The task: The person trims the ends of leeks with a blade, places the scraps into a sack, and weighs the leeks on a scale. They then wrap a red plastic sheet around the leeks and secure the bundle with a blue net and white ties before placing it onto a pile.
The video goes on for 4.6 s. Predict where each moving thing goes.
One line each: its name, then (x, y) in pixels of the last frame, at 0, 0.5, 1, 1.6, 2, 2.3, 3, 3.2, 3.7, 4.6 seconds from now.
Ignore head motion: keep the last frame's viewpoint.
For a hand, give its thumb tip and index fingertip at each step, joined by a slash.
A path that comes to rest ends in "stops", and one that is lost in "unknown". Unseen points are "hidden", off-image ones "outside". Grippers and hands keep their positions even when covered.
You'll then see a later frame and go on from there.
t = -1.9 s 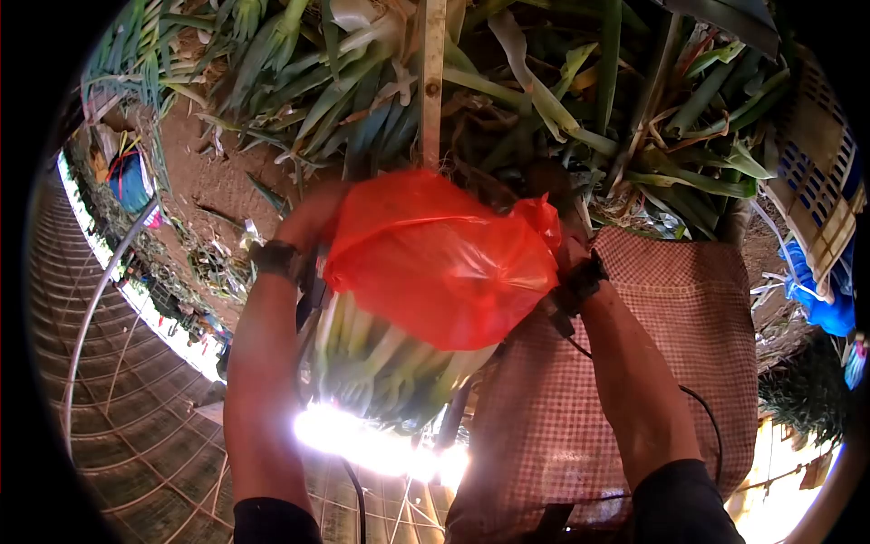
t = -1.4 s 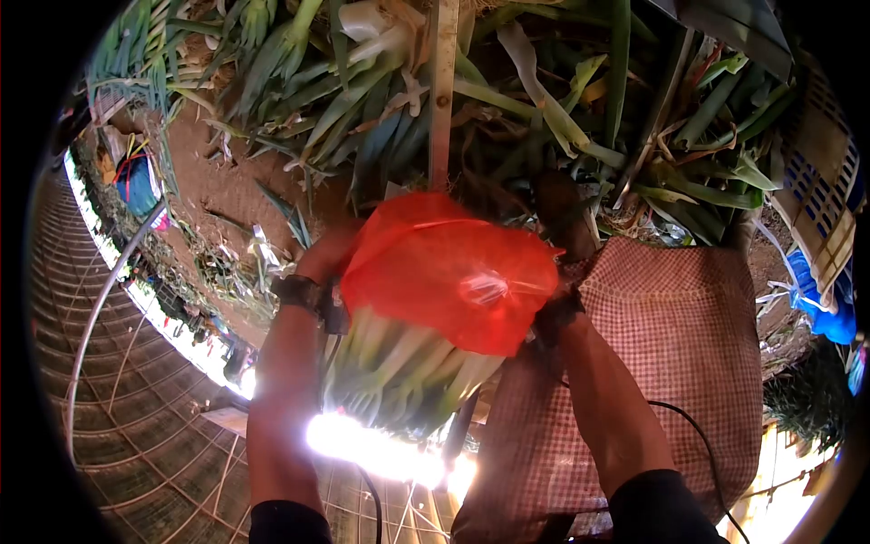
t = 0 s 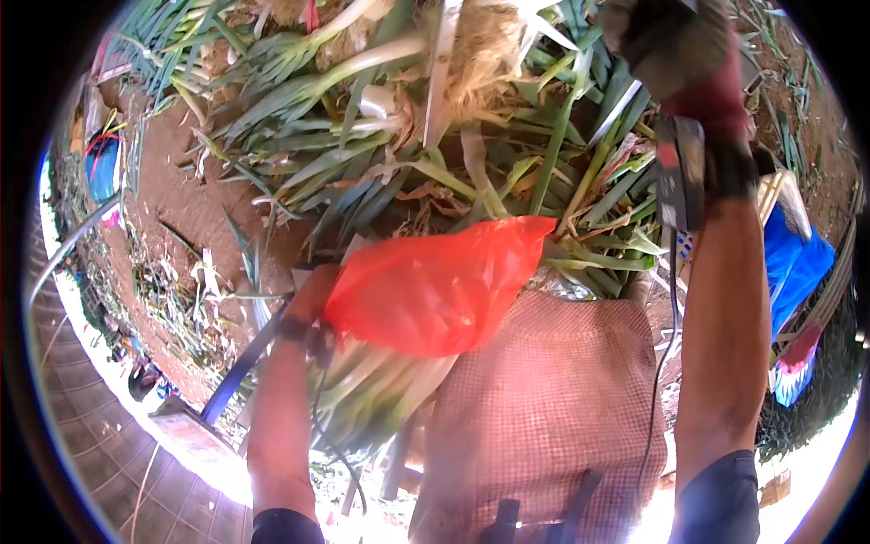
red plastic sheet: (432, 288) (432, 292) (422, 302) (422, 306) (424, 297) (419, 293) (424, 290) (413, 312) (422, 302) (448, 322)
left hand: (358, 283)/(354, 274) (363, 284)/(360, 276) (363, 277)/(367, 261) (362, 242)/(370, 247) (354, 247)/(361, 250) (372, 223)/(378, 227) (375, 232)/(376, 238) (375, 243)/(378, 252) (338, 263)/(345, 262) (389, 329)/(393, 305)
right hand: outside (515, 250)/(500, 252) (472, 319)/(471, 295) (475, 340)/(472, 323) (488, 303)/(486, 283) (489, 264)/(480, 256) (486, 245)/(474, 233) (479, 280)/(467, 269) (491, 348)/(486, 332) (497, 355)/(490, 333)

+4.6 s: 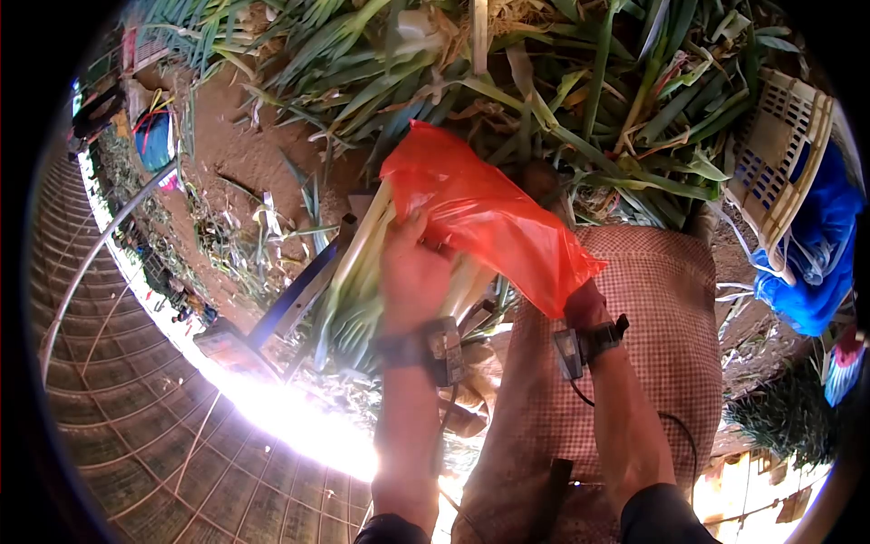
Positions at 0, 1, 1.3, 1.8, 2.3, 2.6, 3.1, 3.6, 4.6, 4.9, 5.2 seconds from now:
red plastic sheet: (489, 218) (491, 227) (488, 225) (484, 222) (473, 210) (469, 202) (468, 205) (462, 203) stops
left hand: (417, 207)/(425, 188) (494, 269)/(504, 252) (506, 271)/(511, 262) (517, 263)/(520, 251) (508, 293)/(507, 275) (511, 300)/(506, 284) (428, 291)/(455, 268) (429, 291)/(455, 276) (420, 290)/(446, 277) (524, 307)/(549, 314) (668, 319)/(658, 313)
right hand: (546, 266)/(540, 244) (556, 322)/(547, 298) (549, 312)/(546, 292) (587, 296)/(575, 294) (516, 283)/(520, 274) (483, 288)/(486, 287) (477, 279)/(483, 271) (477, 296)/(474, 282) (735, 302)/(731, 282) (833, 276)/(835, 268) (828, 264)/(829, 262)

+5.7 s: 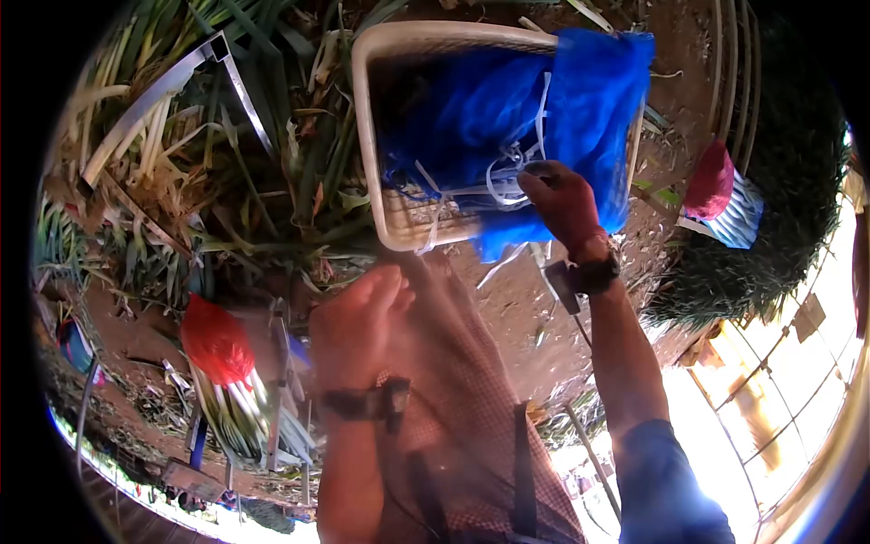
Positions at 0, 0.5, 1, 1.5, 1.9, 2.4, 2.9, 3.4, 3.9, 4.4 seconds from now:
blue net bag with white ties: (476, 122) (475, 123) (471, 117) (466, 120) (458, 141) (425, 159) (301, 267) (274, 357) (269, 377) (268, 391)
left hand: (390, 274)/(395, 273) (400, 263)/(404, 266) (456, 182)/(431, 152) (440, 175)/(431, 175) (482, 234)/(480, 235) (439, 255)/(412, 219) (257, 370)/(274, 362) (268, 382)/(276, 383) (275, 401)/(285, 408) (291, 418)/(303, 420)
right hand: (526, 169)/(526, 163) (545, 123)/(534, 132) (567, 193)/(561, 198) (600, 213)/(589, 210) (491, 146)/(509, 118) (531, 175)/(522, 176) (321, 425)/(310, 415) (327, 329)/(334, 304) (285, 379)/(291, 371) (285, 410)/(280, 394)

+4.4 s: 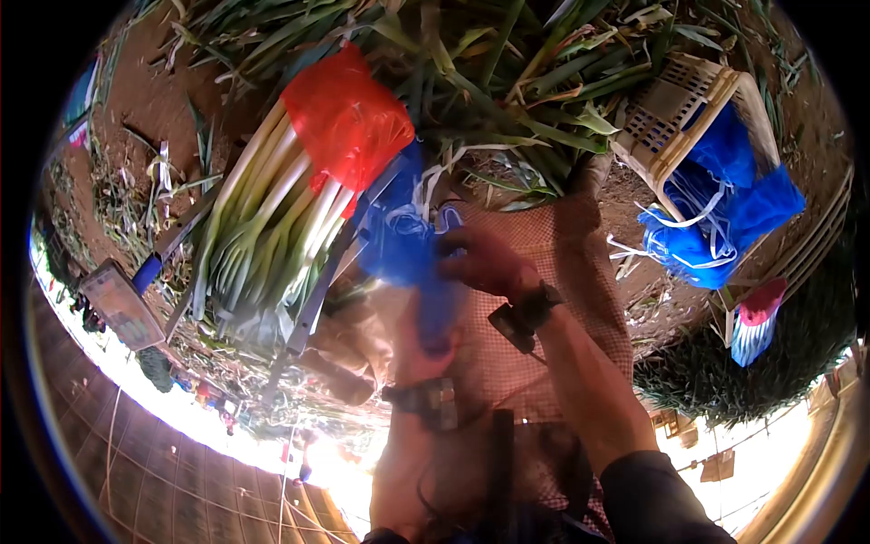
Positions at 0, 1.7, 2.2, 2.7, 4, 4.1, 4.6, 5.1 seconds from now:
blue net bag with white ties: (404, 231) (455, 226) (483, 191) (526, 159) (261, 242) (245, 252) (237, 265) (224, 266)
left hand: (422, 288)/(435, 298) (450, 293)/(442, 288) (450, 266)/(444, 253) (472, 226)/(484, 224) (315, 278)/(312, 270) (289, 281)/(285, 273) (254, 309)/(254, 303) (206, 254)/(218, 249)
right hand: (438, 271)/(433, 246) (567, 145)/(565, 120) (742, 214)/(735, 216) (632, 95)/(630, 90) (211, 230)/(212, 212) (198, 232)/(207, 218) (213, 234)/(219, 204) (208, 261)/(217, 255)

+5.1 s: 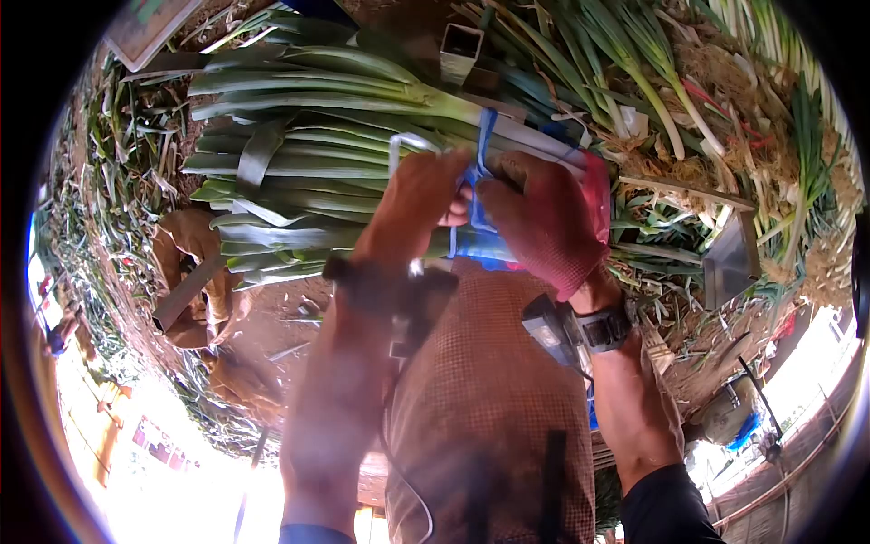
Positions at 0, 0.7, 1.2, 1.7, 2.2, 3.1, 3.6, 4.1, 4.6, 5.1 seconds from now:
bundle of leeks: (374, 156) (374, 156) (385, 174) (398, 202) (332, 211) (387, 290) (431, 375) (443, 383) (447, 398) (443, 397)
red plastic sheet: (595, 197) (595, 197) (578, 184) (548, 211) (514, 242) (642, 351) (571, 354) (557, 324) (547, 315) (543, 314)
blue net bag with white ties: (483, 204) (472, 215) (492, 177) (510, 176) (553, 191) (650, 392) (554, 360) (547, 340) (539, 340) (536, 340)
loose green leek leaf: hidden hidden hidden hidden hidden hidden hidden hidden (474, 339) (483, 273)
left hand: (469, 150)/(479, 169) (456, 146)/(457, 154) (342, 292)/(355, 291) (306, 248)/(316, 247) (294, 294)/(302, 289) (382, 421)/(381, 407) (439, 470)/(434, 460) (415, 500)/(412, 493) (490, 372)/(479, 365) (508, 310)/(502, 310)
right hand: (494, 179)/(492, 184) (472, 163)/(469, 138) (508, 122)/(502, 128) (508, 137)/(512, 110) (559, 148)/(543, 137) (647, 414)/(630, 411) (548, 382)/(541, 373) (542, 377)/(539, 370) (538, 384)/(535, 376) (534, 382)/(532, 375)

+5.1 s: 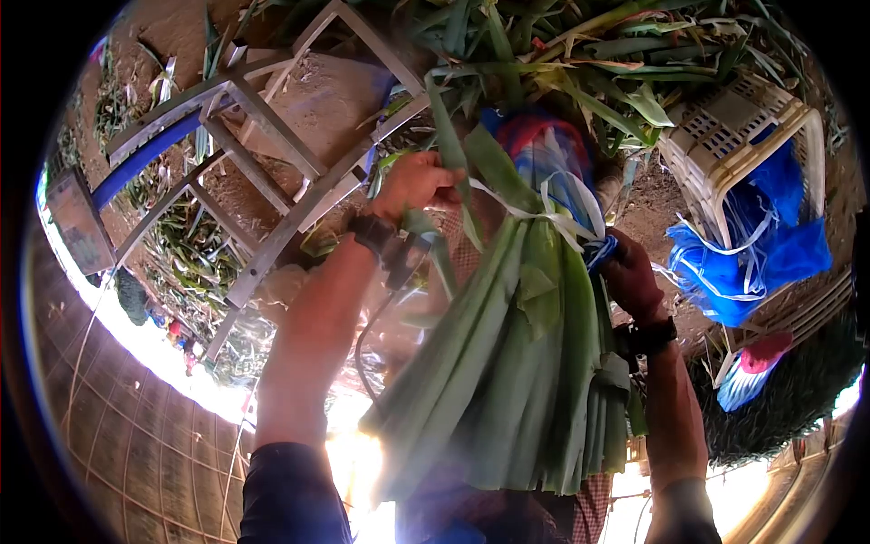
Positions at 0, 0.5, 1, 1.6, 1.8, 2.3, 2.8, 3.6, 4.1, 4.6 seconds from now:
bundle of leeks: (523, 320) (522, 320) (526, 316) (520, 307) (523, 307) (533, 310) (566, 263) (558, 310) (532, 298) (540, 311)
red plastic sheet: (541, 139) (539, 139) (543, 140) (554, 144) (558, 143) (569, 135) (598, 146) (607, 140) (570, 133) (576, 134)
blue net bag with white ties: (557, 184) (552, 179) (555, 181) (567, 182) (571, 182) (595, 237) (610, 196) (609, 222) (578, 208) (581, 207)
loose green leek leaf: (449, 147) (460, 179) (436, 186) (369, 181) (356, 128) (418, 65) stops
left hand: (461, 170)/(459, 174) (462, 247)/(468, 238) (462, 232)/(465, 237) (416, 230)/(426, 227) (392, 220)/(415, 215) (576, 207)/(626, 194) (625, 331)/(595, 330) (444, 180)/(450, 189) (513, 200)/(514, 189) (488, 228)/(493, 230)
right hand: (597, 254)/(587, 244) (597, 250)/(590, 244) (597, 249)/(592, 247) (618, 238)/(604, 231) (617, 239)/(604, 233) (600, 254)/(591, 242) (603, 268)/(599, 242) (704, 400)/(661, 425) (697, 397)/(652, 429) (709, 356)/(690, 377)

